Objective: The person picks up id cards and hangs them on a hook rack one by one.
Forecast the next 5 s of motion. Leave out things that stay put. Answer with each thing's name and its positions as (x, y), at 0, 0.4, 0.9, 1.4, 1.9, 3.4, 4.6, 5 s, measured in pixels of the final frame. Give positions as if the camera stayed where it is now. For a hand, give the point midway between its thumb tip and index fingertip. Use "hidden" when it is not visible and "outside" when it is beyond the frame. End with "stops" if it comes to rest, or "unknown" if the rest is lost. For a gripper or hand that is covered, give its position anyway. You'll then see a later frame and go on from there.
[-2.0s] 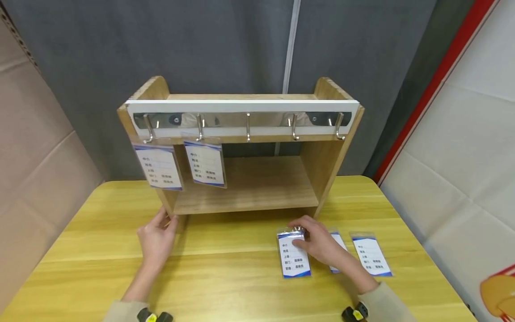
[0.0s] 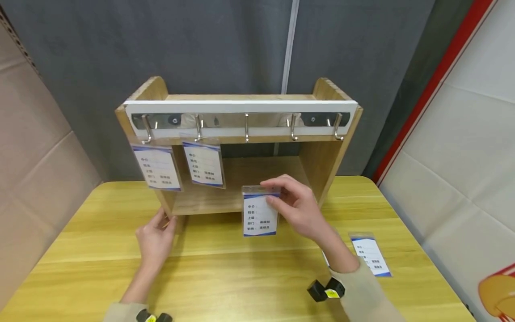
white and blue ID card in clear sleeve: (260, 212) (254, 195) (250, 176) (247, 171) (245, 171) (246, 162) stops
right hand: (264, 195) (260, 176) (257, 154) (253, 145) (251, 145) (267, 160) (318, 212) (331, 220)

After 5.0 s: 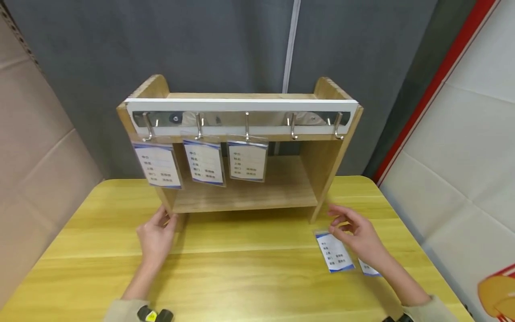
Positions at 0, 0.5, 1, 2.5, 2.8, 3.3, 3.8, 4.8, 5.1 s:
white and blue ID card in clear sleeve: (335, 250) (335, 250) (334, 251) (332, 251) (332, 253) (328, 256) (327, 254) (306, 228) (306, 204)
right hand: (331, 219) (329, 239) (330, 243) (330, 240) (331, 240) (329, 236) (327, 233) (313, 209) (315, 187)

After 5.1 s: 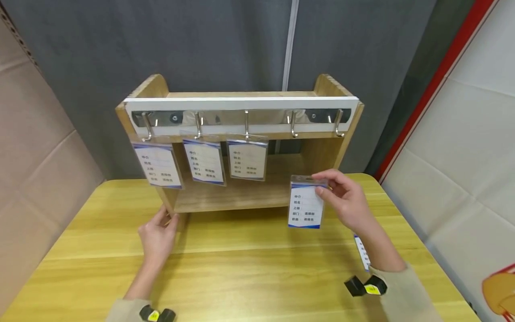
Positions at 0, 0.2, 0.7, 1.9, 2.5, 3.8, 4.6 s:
white and blue ID card in clear sleeve: (307, 203) (302, 195) (295, 173) (294, 169) (294, 168) (287, 160) (287, 160)
right hand: (316, 186) (312, 176) (308, 153) (305, 139) (302, 138) (321, 157) (355, 179)

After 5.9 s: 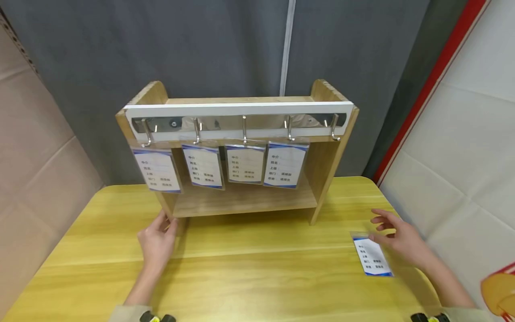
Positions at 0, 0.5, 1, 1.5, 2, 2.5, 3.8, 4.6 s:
white and blue ID card in clear sleeve: (372, 255) (372, 255) (372, 256) (372, 256) (371, 258) (371, 258) (366, 251) (354, 229)
right hand: (373, 224) (371, 241) (369, 244) (371, 245) (371, 247) (372, 249) (371, 232) (363, 212)

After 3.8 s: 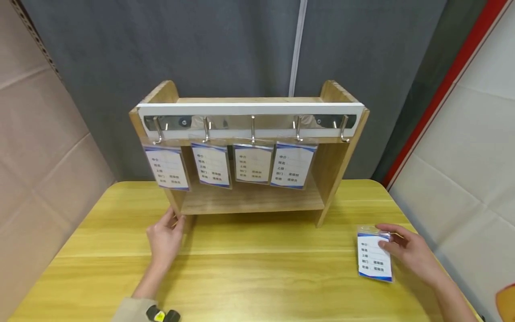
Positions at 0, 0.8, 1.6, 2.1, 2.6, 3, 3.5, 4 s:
white and blue ID card in clear sleeve: (374, 256) (362, 232) (350, 207) (343, 187) (340, 174) (340, 171) (334, 166) (334, 166)
right hand: (380, 237) (372, 216) (363, 188) (358, 166) (359, 149) (357, 144) stops

